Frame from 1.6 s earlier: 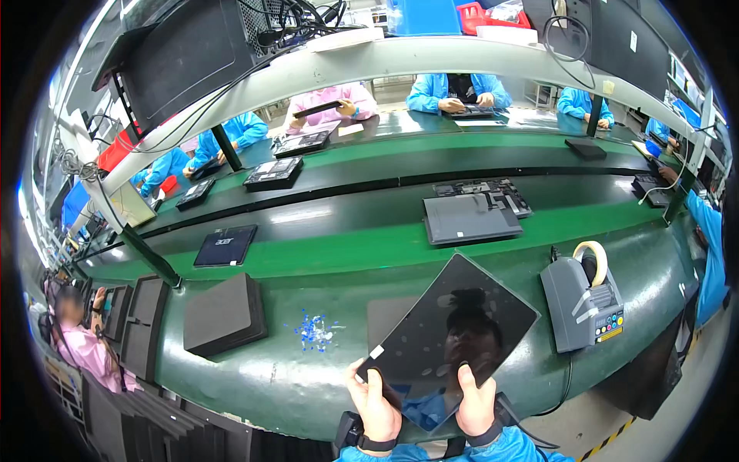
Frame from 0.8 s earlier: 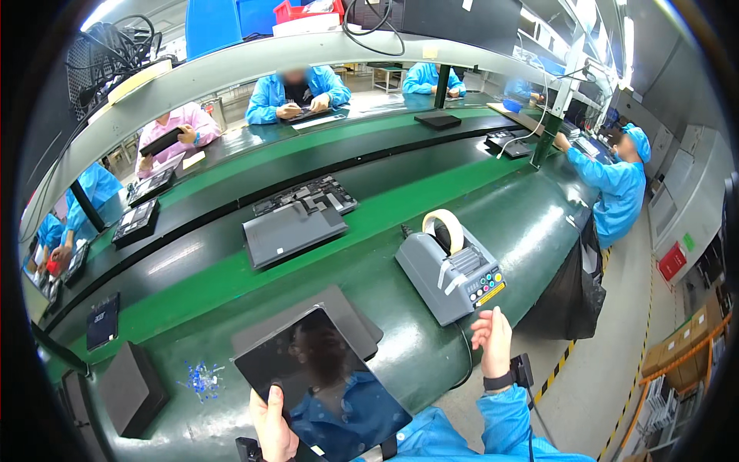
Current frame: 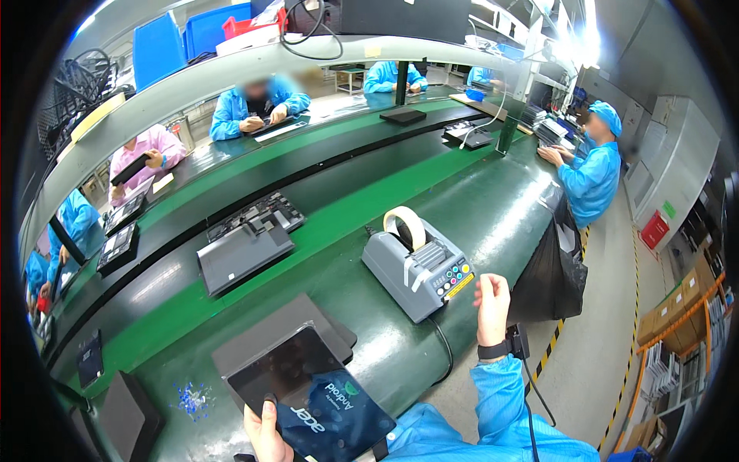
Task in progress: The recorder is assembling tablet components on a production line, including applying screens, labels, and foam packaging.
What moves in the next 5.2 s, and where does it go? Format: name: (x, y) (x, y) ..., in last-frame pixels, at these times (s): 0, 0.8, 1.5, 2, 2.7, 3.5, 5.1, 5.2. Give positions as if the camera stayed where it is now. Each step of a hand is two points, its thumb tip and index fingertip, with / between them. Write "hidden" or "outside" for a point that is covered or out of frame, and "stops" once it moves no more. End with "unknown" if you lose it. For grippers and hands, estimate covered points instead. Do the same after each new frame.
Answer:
black Acer tablet: (309, 398) (317, 397) (328, 397) (330, 396) (220, 387) hidden (293, 416) (289, 413)
left hand: (271, 403)/(265, 385) (275, 400)/(271, 383) (288, 396)/(281, 379) (286, 389)/(282, 375) (189, 361)/(197, 381) (176, 288)/(170, 311) (251, 409)/(260, 401) (242, 410)/(253, 400)
right hand: (483, 277)/(480, 278) (466, 265)/(461, 260) (477, 262)/(467, 259) (505, 264)/(495, 266) (386, 357)/(383, 359) (365, 268)/(364, 268) (484, 336)/(476, 333) (529, 338)/(526, 333)

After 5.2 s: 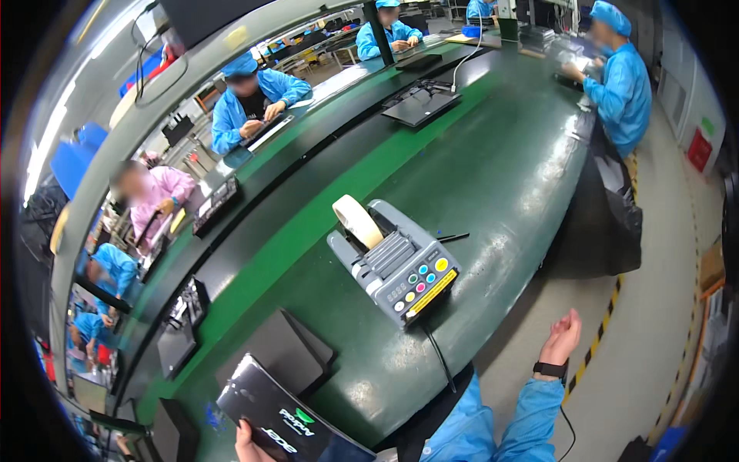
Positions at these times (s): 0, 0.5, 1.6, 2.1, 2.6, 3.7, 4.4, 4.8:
black Acer tablet: (289, 422) (288, 416) (289, 411) (288, 425) (254, 445) (253, 440) (244, 439) (247, 424)
tablet chassis with exposed circuitry: (188, 305) (188, 305) (188, 305) (188, 305) (188, 305) (194, 311) (254, 264) (215, 293)
tablet screen panel with silver back: (177, 346) (177, 346) (177, 346) (177, 346) (177, 346) (171, 360) (202, 317) (175, 333)
left hand: (244, 420)/(255, 411) (240, 419)/(247, 410) (245, 415)/(249, 402) (256, 432)/(257, 419) (236, 457)/(239, 447) outside/(249, 454) (232, 458)/(237, 448) (229, 450)/(239, 444)
right hand: (573, 314)/(570, 307) (448, 250)/(440, 234) (466, 245)/(451, 237) (464, 280)/(457, 262) (188, 335)/(196, 333) (202, 301)/(210, 302) (280, 229)/(285, 234) (196, 249)/(210, 243)

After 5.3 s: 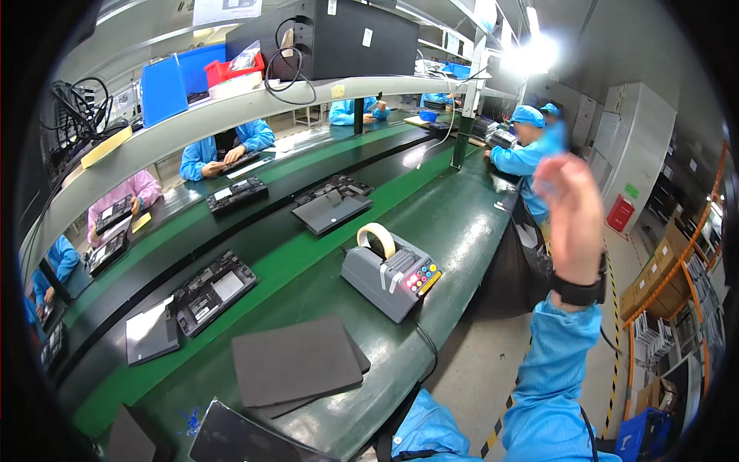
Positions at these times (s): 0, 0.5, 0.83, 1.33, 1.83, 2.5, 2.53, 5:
black Acer tablet: (248, 439) (251, 427) (259, 428) (220, 448) (223, 431) (238, 407) (239, 407) (231, 256)
small piece of white tape: hidden hidden (438, 302) (447, 294) (278, 383) (280, 363) (280, 363) hidden
left hand: outside/(225, 457) outside/(224, 461) outside/(227, 459) (226, 460)/(217, 446) (239, 446)/(231, 432) (251, 436)/(240, 422) (252, 436)/(241, 422) (266, 457)/(267, 449)
right hand: (572, 168)/(554, 162) (438, 271)/(429, 259) (459, 292)/(448, 296) (453, 296)/(450, 302) (277, 382)/(290, 376) (295, 370)/(290, 362) (293, 369)/(289, 361) (282, 245)/(279, 251)

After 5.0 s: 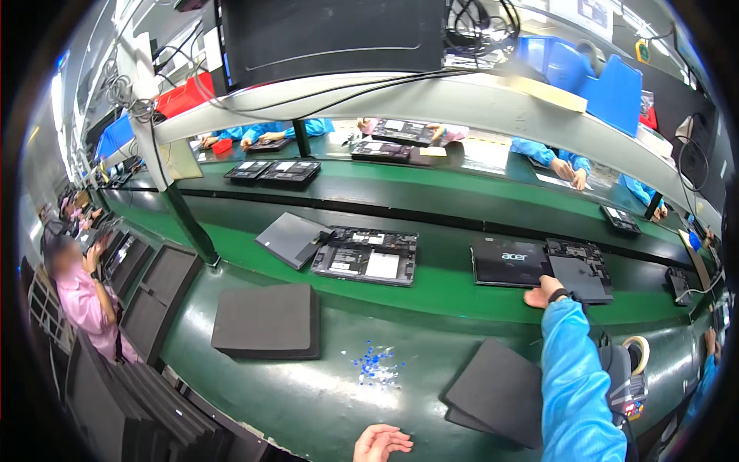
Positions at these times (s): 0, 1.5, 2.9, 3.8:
black Acer tablet: (510, 261) (466, 271) stops
tablet chassis with exposed circuitry: (366, 255) (318, 257) (535, 395) (535, 395)
tablet screen panel with silver back: (292, 239) (251, 238) (466, 418) (500, 422)
left hand: (386, 435)/(393, 429) (257, 251)/(257, 255) outside (460, 386)/(449, 387)
right hand: (541, 279)/(533, 281) (359, 253)/(356, 260) (490, 409)/(480, 405) (522, 420)/(520, 422)

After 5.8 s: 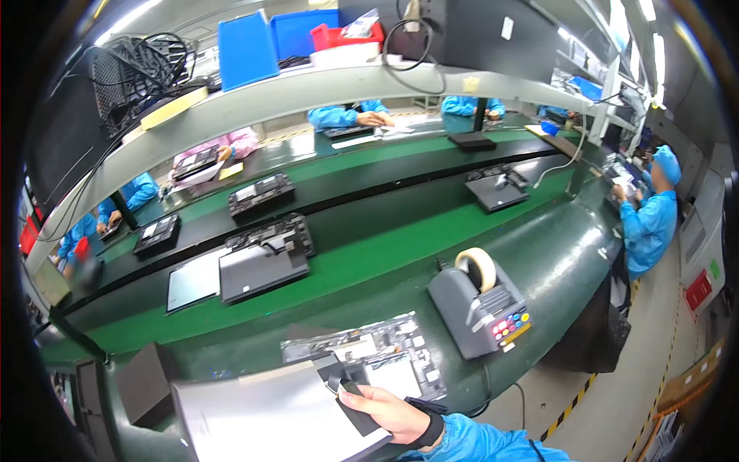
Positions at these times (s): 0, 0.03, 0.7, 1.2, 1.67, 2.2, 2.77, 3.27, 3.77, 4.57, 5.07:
tablet chassis with exposed circuitry: (375, 358) (375, 358) hidden hidden (359, 377) (353, 375) (332, 366) (341, 368) (353, 369) (317, 393) (306, 362)
tablet screen panel with silver back: (277, 416) (268, 418) (378, 360) (362, 369) (360, 373) (355, 371) (330, 365) (337, 367) (356, 368) (323, 390) (313, 359)
small piece of white tape: (508, 348) (508, 348) (508, 348) (508, 348) (508, 348) (508, 348) (508, 348) (508, 348) (531, 344) (283, 366) (274, 346)
left hand: (218, 397)/(212, 388) (219, 397)/(213, 386) (356, 326)/(348, 326) (273, 367)/(272, 374) (308, 381)/(297, 394) (293, 391)/(281, 403) (256, 374)/(244, 358) (259, 386)/(234, 371) (288, 390)/(259, 379) (289, 388)/(260, 374) (259, 375)/(232, 364)
right hand: (342, 392)/(333, 402) (335, 395)/(325, 406) (469, 330)/(437, 340) (422, 350)/(415, 345) (423, 353)/(442, 345) (425, 348)/(435, 342) (397, 350)/(405, 338) (541, 362)/(537, 363) (536, 345)/(532, 351) (289, 384)/(279, 374) (359, 454)/(358, 433)

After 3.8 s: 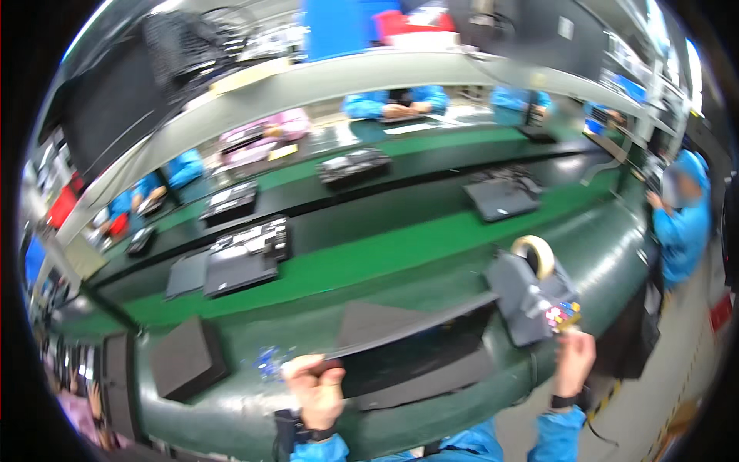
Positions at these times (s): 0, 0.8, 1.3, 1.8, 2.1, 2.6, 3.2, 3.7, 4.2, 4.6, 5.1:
tablet chassis with exposed circuitry: (410, 346) (381, 367) (373, 335) (383, 317) (400, 310) (417, 314) (412, 347) (403, 374) (404, 382) (401, 383) (376, 390)
tablet screen panel with silver back: (410, 346) (380, 368) (373, 335) (383, 318) (400, 310) (417, 314) (413, 347) (405, 374) (405, 382) (402, 383) (375, 391)
small piece of white tape: (567, 331) (344, 343) (328, 325) (312, 340) (330, 348) (349, 354) (358, 395) (366, 428) (367, 435) (369, 436) (354, 443)
small piece of white tape: hidden hidden (551, 332) (551, 332) (551, 332) (551, 332) (551, 332) (545, 330) (457, 328) (456, 328) (419, 329)
left hand: (339, 369)/(310, 358) (342, 366)/(314, 352) (313, 354)/(284, 342) (314, 369)/(290, 360) (331, 383)/(312, 371) (346, 388)/(336, 376) (354, 374)/(353, 367) (354, 358)/(356, 344) (363, 368)/(366, 354) (359, 372)/(360, 361) (337, 386)/(336, 374)
right hand: (571, 332)/(567, 339) (353, 360)/(345, 348) (410, 433)/(410, 412) (411, 354)/(413, 339) (433, 342)/(428, 326) (438, 339)/(442, 319) (443, 362)/(447, 361) (546, 329)/(543, 333) (458, 329)/(468, 330) (456, 339)/(462, 333) (422, 336)/(426, 330)

